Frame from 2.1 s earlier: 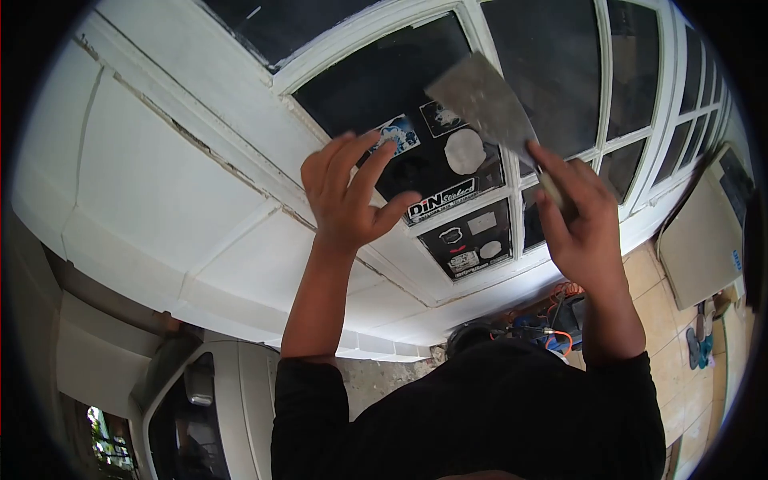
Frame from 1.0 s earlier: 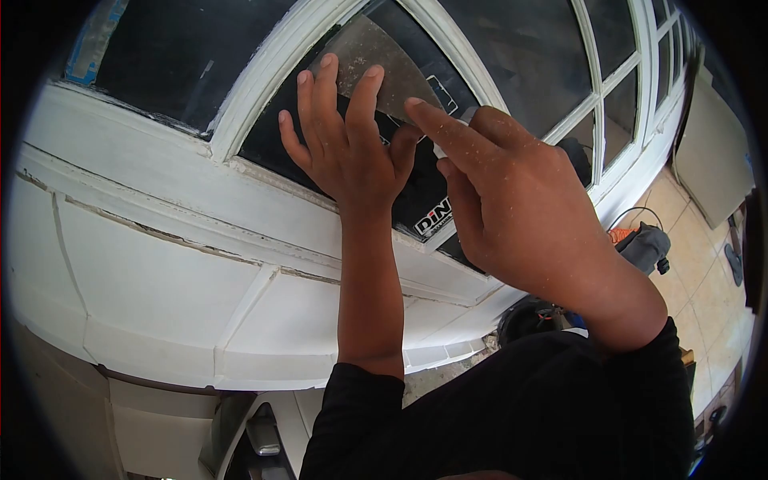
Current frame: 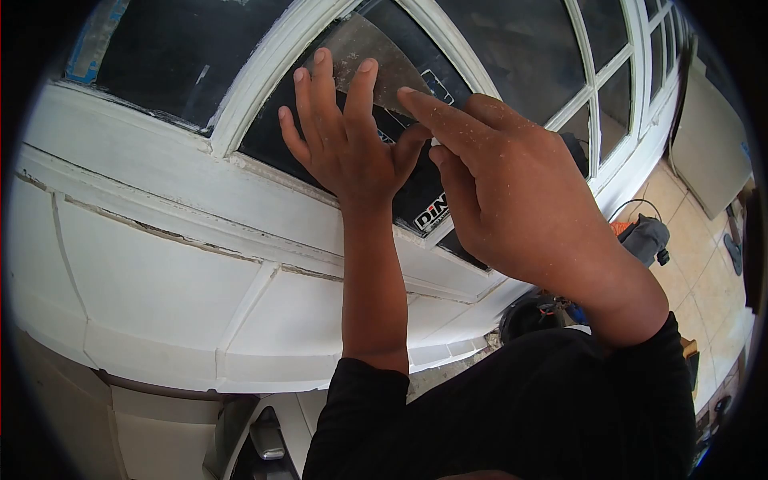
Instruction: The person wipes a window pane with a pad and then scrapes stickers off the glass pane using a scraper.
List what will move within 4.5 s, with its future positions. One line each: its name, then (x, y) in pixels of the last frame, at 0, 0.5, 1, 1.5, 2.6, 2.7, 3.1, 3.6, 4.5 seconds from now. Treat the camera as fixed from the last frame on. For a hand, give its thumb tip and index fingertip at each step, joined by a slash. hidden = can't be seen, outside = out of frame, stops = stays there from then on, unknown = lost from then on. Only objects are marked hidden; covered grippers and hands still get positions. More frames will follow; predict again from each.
left hand: (438, 119)/(367, 61) (440, 120)/(362, 59) (437, 117)/(352, 62) (448, 128)/(365, 53) (444, 118)/(348, 58) unknown
right hand: (457, 153)/(417, 99) (459, 151)/(424, 98) (446, 154)/(412, 101) (468, 141)/(431, 91) (454, 147)/(422, 96) (455, 149)/(423, 96) (451, 154)/(417, 100) (445, 163)/(413, 104) (465, 147)/(433, 92)

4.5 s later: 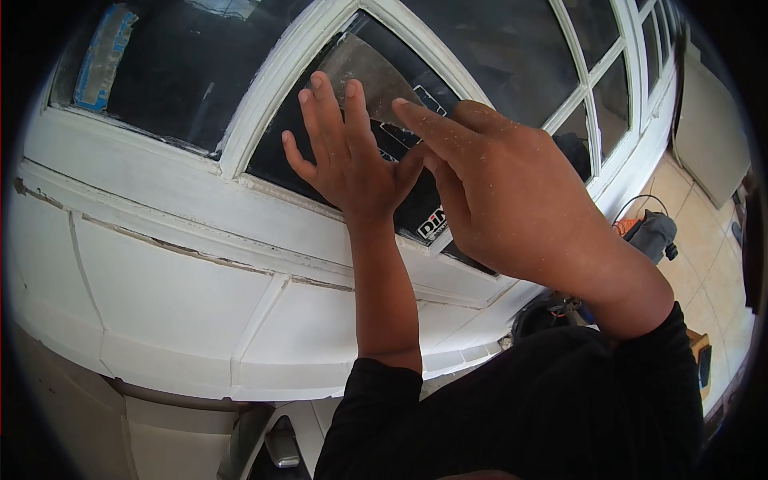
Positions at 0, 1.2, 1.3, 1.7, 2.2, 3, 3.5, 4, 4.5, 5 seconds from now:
metal scraper with wide blade: (380, 86) (389, 69) (390, 69) (392, 65) (396, 66) (396, 66) (386, 74) (374, 83) (381, 85) (387, 71)
right hand: (451, 160)/(417, 110) (461, 140)/(429, 98) (461, 138)/(429, 95) (463, 130)/(431, 86) (469, 129)/(431, 82) (470, 129)/(433, 81) (458, 145)/(423, 97) (447, 156)/(414, 107) (450, 155)/(416, 103) (452, 154)/(427, 95)

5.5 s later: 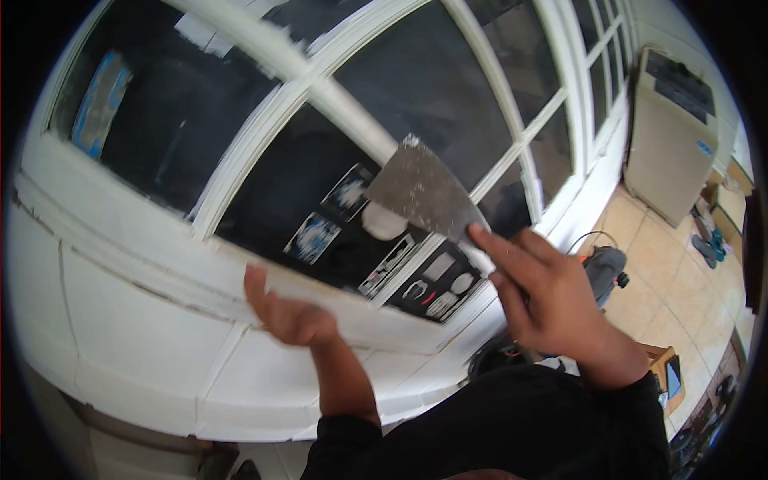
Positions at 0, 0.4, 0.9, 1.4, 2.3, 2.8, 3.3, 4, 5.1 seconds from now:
metal scraper with wide blade: (439, 204) (513, 186) (385, 180) (342, 151) (334, 160) (323, 169) (316, 174) (336, 153) (455, 333)
left hand: (300, 335)/(264, 283) (322, 334)/(314, 301) (427, 286)/(370, 224) (412, 227)/(355, 169) (394, 228)/(336, 180) (382, 235)/(322, 185) (377, 244)/(317, 188) (392, 230)/(336, 165) (482, 365)/(484, 341)
right hand: (501, 280)/(476, 225) (564, 261)/(545, 209) (463, 232)/(430, 194) (412, 193)/(378, 160) (404, 197)/(369, 168) (385, 220)/(352, 188) (378, 226)/(350, 191) (391, 210)/(368, 172) (497, 350)/(476, 317)

